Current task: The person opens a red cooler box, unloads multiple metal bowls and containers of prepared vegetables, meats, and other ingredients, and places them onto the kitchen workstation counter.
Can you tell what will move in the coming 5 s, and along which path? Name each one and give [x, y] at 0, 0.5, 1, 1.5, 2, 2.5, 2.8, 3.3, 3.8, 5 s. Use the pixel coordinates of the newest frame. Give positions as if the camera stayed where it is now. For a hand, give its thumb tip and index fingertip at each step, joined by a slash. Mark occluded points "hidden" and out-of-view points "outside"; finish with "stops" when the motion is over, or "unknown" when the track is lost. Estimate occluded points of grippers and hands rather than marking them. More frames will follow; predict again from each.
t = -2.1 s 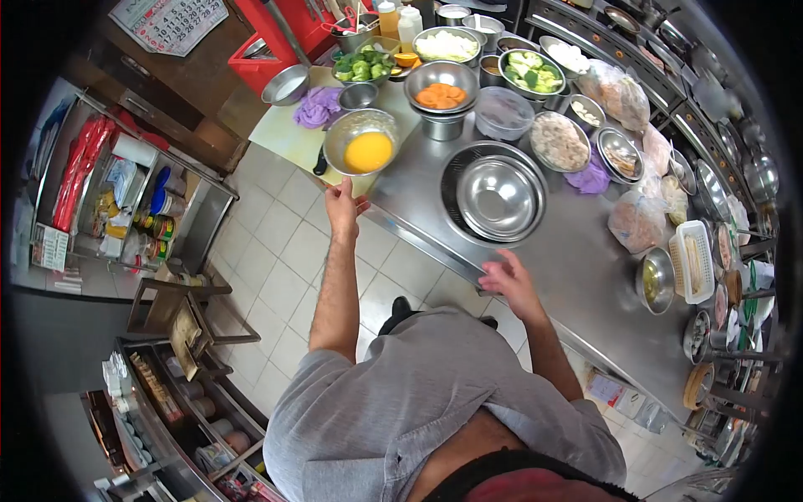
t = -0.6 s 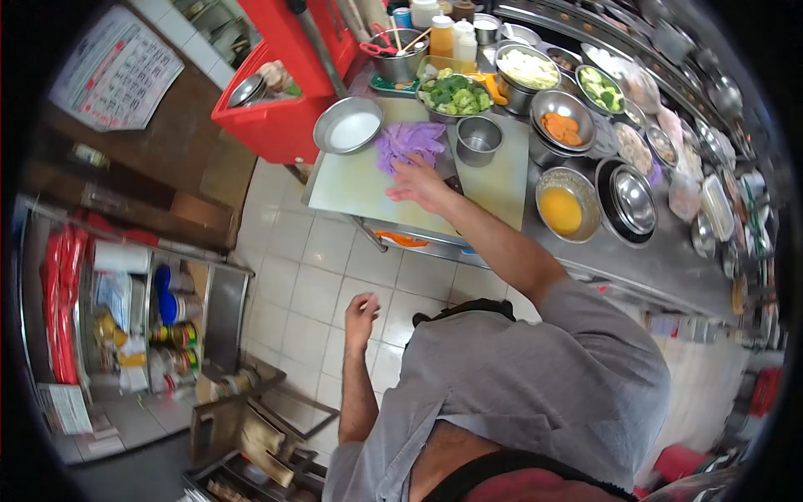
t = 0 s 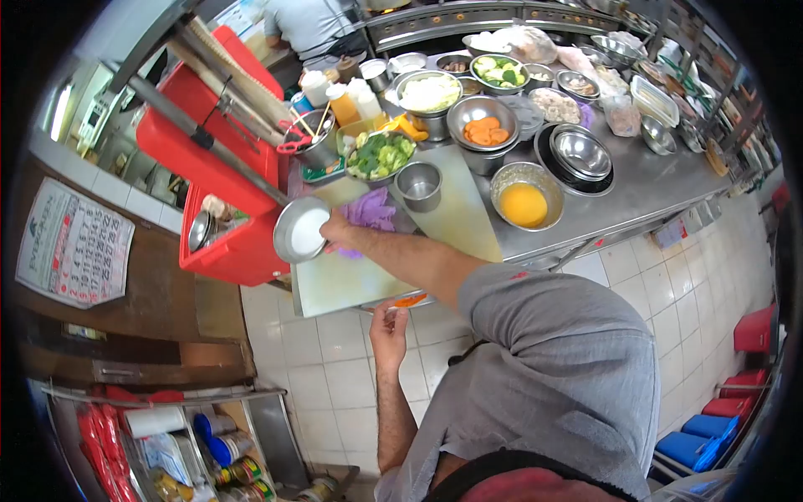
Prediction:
steel bowl with white contents: [302, 230] [381, 174] [627, 125] [644, 157] stops
small steel cup: [418, 186] [418, 186] [426, 183] [437, 167] [605, 103] [609, 131] stops
left hand: [404, 311]/[394, 302] [429, 225]/[406, 199] [437, 200]/[417, 188] [454, 185]/[442, 184] [613, 123]/[603, 113] [609, 142]/[607, 133] [593, 156]/[591, 135] [357, 364]/[345, 352] [264, 374]/[257, 370] [172, 257]/[172, 253]
right hand: [316, 230]/[322, 213] [430, 169]/[416, 154] [647, 142]/[646, 133] [656, 177]/[656, 171] [657, 179]/[658, 172] [657, 182]/[656, 175] [665, 161]/[676, 166] [394, 178]/[392, 159] [220, 229]/[222, 222] [197, 210]/[201, 207]

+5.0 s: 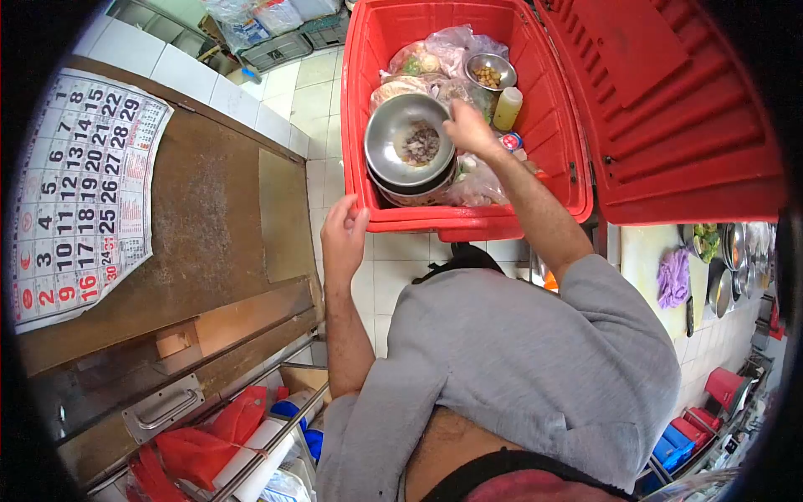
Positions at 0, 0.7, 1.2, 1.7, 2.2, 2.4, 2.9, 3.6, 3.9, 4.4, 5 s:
steel bowl of chopped purple-white food: [410, 139] [414, 142] [464, 92] [424, 155] [419, 163] stops
steel bowl of brown mushroom slices: [409, 188] [409, 188] [383, 149] [372, 180] [590, 297] [634, 334] [717, 303] [762, 196] [754, 164] [729, 147] [726, 143]
left hand: [365, 212]/[356, 198] [377, 167]/[380, 171] [341, 180]/[337, 187] [326, 208]/[322, 216] [553, 277]/[540, 276] [616, 315]/[606, 314] [696, 316]/[690, 311] [758, 194]/[755, 189] [749, 164]/[746, 159] [724, 146]/[719, 141] [746, 160]/[743, 150]
right hand: [450, 121]/[452, 117] [456, 130]/[459, 127] [504, 95]/[509, 94] [461, 151]/[467, 138] [626, 322]/[630, 298] [651, 359]/[657, 338] [725, 331]/[729, 317] [755, 188]/[758, 175] [741, 159]/[739, 145] [738, 161]/[736, 155] [752, 170]/[751, 162]

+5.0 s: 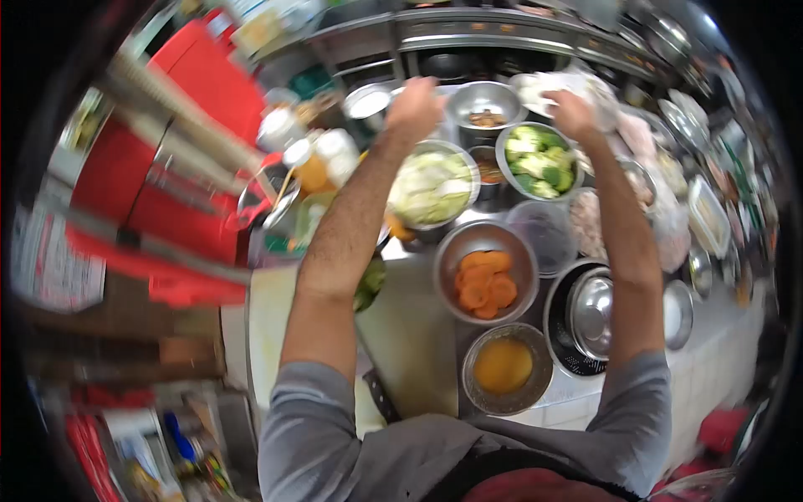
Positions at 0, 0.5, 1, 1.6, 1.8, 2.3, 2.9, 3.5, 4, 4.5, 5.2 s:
left hand: [446, 101]/[433, 90] [248, 398]/[242, 391] [199, 432]/[197, 429] [160, 365]/[160, 362] [155, 345]/[155, 342] [133, 311]/[134, 308] [136, 263]/[138, 260] [149, 214]/[152, 212] [159, 177]/[162, 174] [171, 165]/[173, 163] [177, 162]/[180, 159]
right hand: [551, 107]/[541, 95] [182, 462]/[164, 447] [141, 451]/[136, 445] [168, 284]/[169, 277] [165, 269]/[168, 264] [155, 241]/[160, 232] [169, 235]/[173, 233] [170, 235]/[174, 232] [189, 193]/[195, 195] [238, 190]/[243, 196] [223, 170]/[227, 170]

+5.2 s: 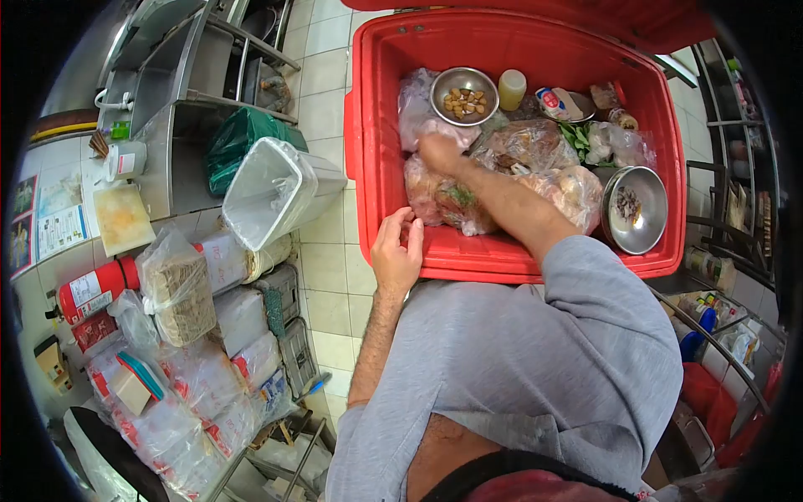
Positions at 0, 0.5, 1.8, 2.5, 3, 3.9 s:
large plastic bag of pale orange meat: [561, 197] [561, 197] [561, 197] [546, 206] [552, 207] [634, 286]
small plastic bag of pinkish meat: [425, 188] [425, 188] [425, 188] [438, 183] [442, 180] [507, 210]
left hand: [417, 222]/[408, 210] [409, 222]/[404, 216] [416, 219]/[410, 214] [433, 182]/[429, 168] [446, 186]/[441, 167] [512, 202]/[509, 199]
right hand: [426, 144]/[424, 139] [414, 172]/[410, 158] [467, 179]/[454, 163] [578, 225]/[570, 204] [582, 207]/[585, 198] [566, 279]/[533, 255]

